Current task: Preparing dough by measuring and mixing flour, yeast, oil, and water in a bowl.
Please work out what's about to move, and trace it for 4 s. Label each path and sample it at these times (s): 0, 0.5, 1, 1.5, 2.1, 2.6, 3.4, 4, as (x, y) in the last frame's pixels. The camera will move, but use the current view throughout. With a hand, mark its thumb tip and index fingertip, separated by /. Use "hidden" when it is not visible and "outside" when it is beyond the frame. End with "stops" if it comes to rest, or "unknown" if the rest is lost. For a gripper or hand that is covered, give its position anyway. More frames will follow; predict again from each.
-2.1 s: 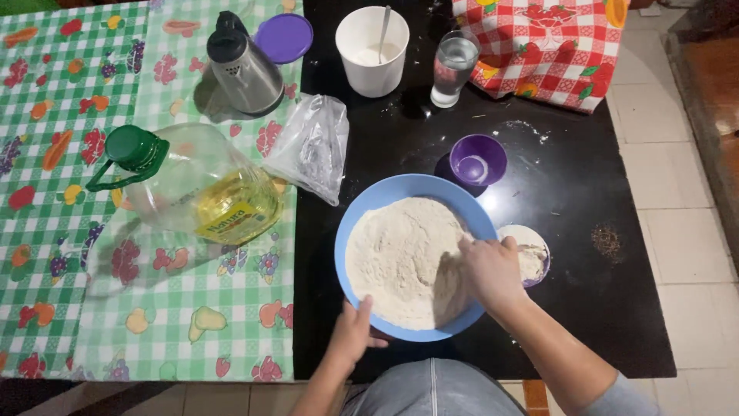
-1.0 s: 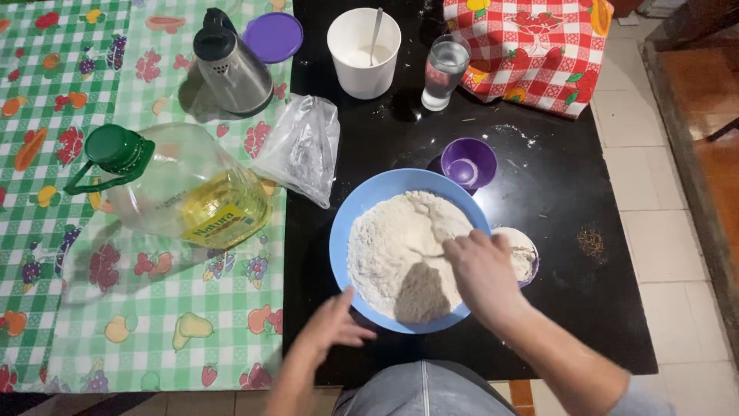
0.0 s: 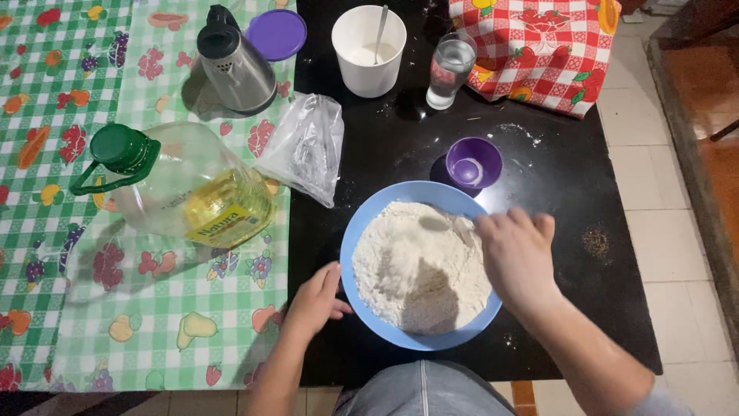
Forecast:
blue mixing bowl: (423, 265) (421, 266) (419, 271) (419, 269) (414, 267) (411, 259) (337, 210) (337, 210)
metal mixing spoon: (448, 224) (441, 216) (438, 245) (434, 271) (451, 267) (469, 297) (558, 311) hidden
left hand: (338, 270)/(341, 267) (345, 264)/(348, 263) (341, 267)/(341, 273) (344, 278)/(347, 285) (344, 285)/(349, 291) (343, 282)/(343, 290) (668, 408)/(662, 391) outside
right hand: (482, 238)/(478, 235) (467, 228)/(457, 224) (492, 279)/(493, 268) (442, 279)/(447, 276) (495, 290)/(485, 273) (473, 314)/(470, 302) outside outside

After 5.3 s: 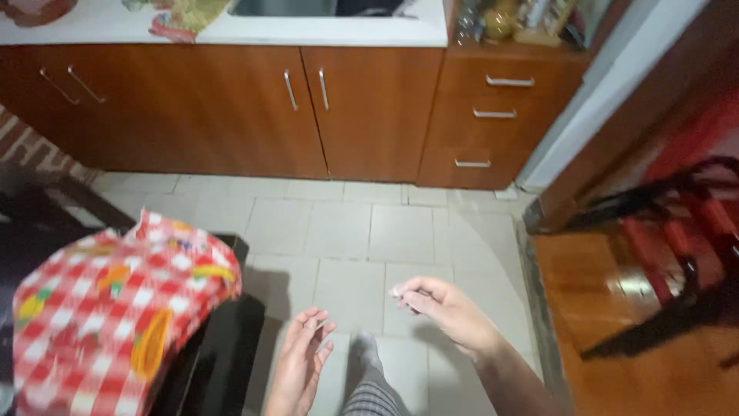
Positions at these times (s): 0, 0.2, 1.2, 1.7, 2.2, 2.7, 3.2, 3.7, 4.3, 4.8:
left hand: (309, 322)/(318, 311) (304, 239)/(311, 234) unknown
right hand: (409, 296)/(395, 298) (410, 218)/(400, 226) outside outside outside outside outside outside outside outside

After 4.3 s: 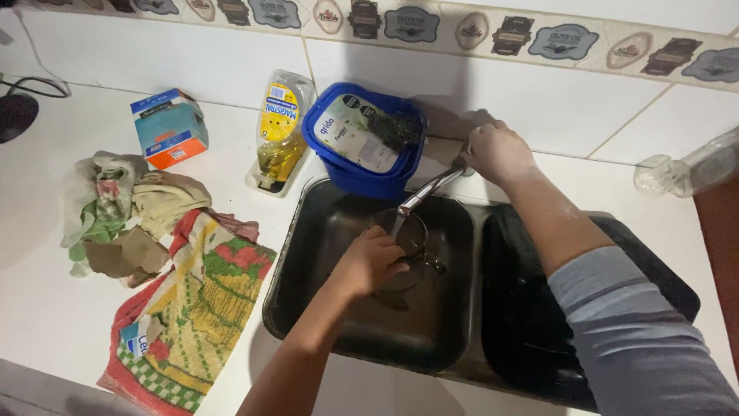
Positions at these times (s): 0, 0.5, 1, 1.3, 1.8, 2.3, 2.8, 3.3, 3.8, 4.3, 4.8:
glass pitcher: (398, 250) (401, 252) (400, 255) (405, 251) (424, 255) (423, 255) (426, 251) (430, 247) (396, 277) outside outside
chrome faucet handle: (475, 141) (484, 139) (484, 139) (484, 139) (490, 132) (492, 135) (494, 138) (493, 141) (500, 154) hidden hidden
left hand: (405, 271)/(399, 260) (403, 272)/(401, 262) (397, 242)/(402, 225) (467, 166)/(461, 160) (476, 140)/(474, 144) (476, 138)/(472, 145) (483, 139)/(478, 142) (473, 155)/(472, 152) (325, 284)/(329, 258) outside unknown
right hand: (468, 156)/(478, 150) (435, 245)/(445, 254) (418, 263)/(420, 275) (424, 260)/(429, 277) (431, 261)/(444, 282) (432, 262)/(441, 284) (435, 258)/(446, 279) (438, 255)/(450, 276) (430, 279)/(431, 284) outside outside

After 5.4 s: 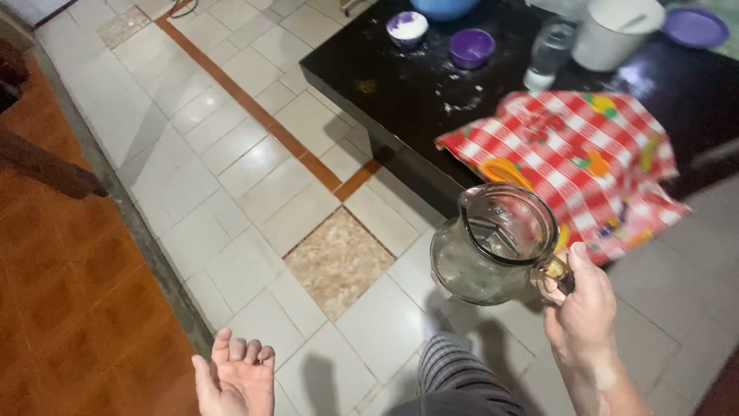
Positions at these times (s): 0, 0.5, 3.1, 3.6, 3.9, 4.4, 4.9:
glass pitcher: (494, 245) (400, 95) outside stops
left hand: (192, 354)/(225, 334) (148, 260)/(179, 237) unknown
right hand: (584, 245)/(552, 256) (449, 83)/(437, 103) outside outside outside outside outside

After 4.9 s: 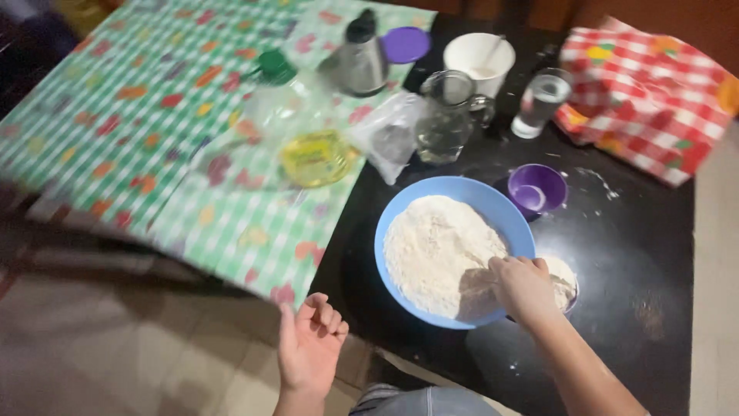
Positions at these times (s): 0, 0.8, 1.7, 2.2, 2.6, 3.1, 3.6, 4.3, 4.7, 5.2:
blue mixing bowl: (455, 252) (448, 251) (437, 240) (434, 223) (437, 224) (438, 223) (436, 229) stops
metal mixing spoon: hidden (483, 263) (481, 233) (444, 235) (450, 217) (447, 221) (433, 226) (469, 189) (448, 216) (452, 236)
left hand: (281, 303)/(321, 299) (395, 204)/(401, 198) (374, 216)/(379, 209) (372, 204)/(379, 191) (374, 208)/(380, 196) stops
right hand: (499, 282)/(496, 276) (491, 298)/(516, 309) (499, 276)/(511, 280) (481, 271)/(484, 269) (482, 251)/(486, 249) (488, 248)/(483, 241) (465, 241)/(476, 250) (509, 224)/(511, 222) (488, 247)/(488, 241) (461, 247)/(468, 251)

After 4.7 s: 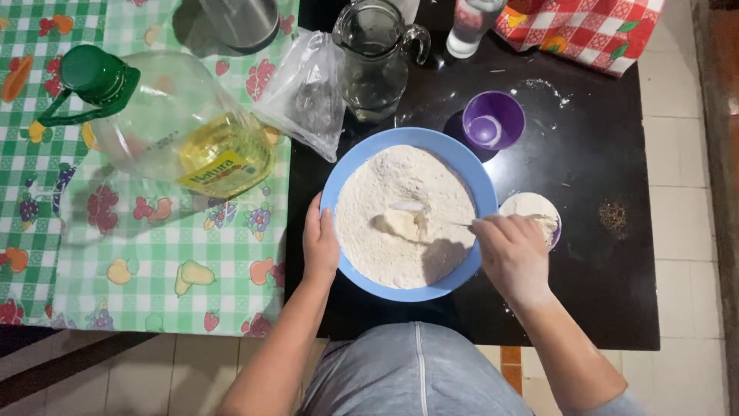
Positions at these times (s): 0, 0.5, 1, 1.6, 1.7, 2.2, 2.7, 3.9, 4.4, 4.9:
blue mixing bowl: (409, 214) (407, 216) (406, 216) (406, 216) (407, 217) (405, 218) (410, 223) (413, 230) stops
metal mixing spoon: (427, 214) (436, 227) (421, 189) (427, 214) (433, 220) (411, 195) (482, 71) outside outside outside
green oil bottle cap: (87, 68) (87, 68) (87, 68) (87, 68) (87, 68) (87, 68) (87, 68) (87, 68) (87, 68) (108, 82)
left hand: (326, 210)/(327, 193) (325, 210)/(327, 194) (325, 210)/(325, 195) (326, 211)/(327, 195) (326, 210)/(327, 195) (326, 211)/(327, 196) (327, 216)/(329, 201) (333, 216)/(334, 201) (300, 229)/(311, 220) (275, 254)/(288, 246)
right hand: (478, 230)/(476, 225) (445, 231)/(451, 230) (438, 192)/(439, 190) (455, 223)/(463, 218) (450, 224)/(457, 219) (447, 198)/(457, 196) (511, 117)/(508, 123) outside (135, 86)/(139, 58) (129, 93)/(96, 62)

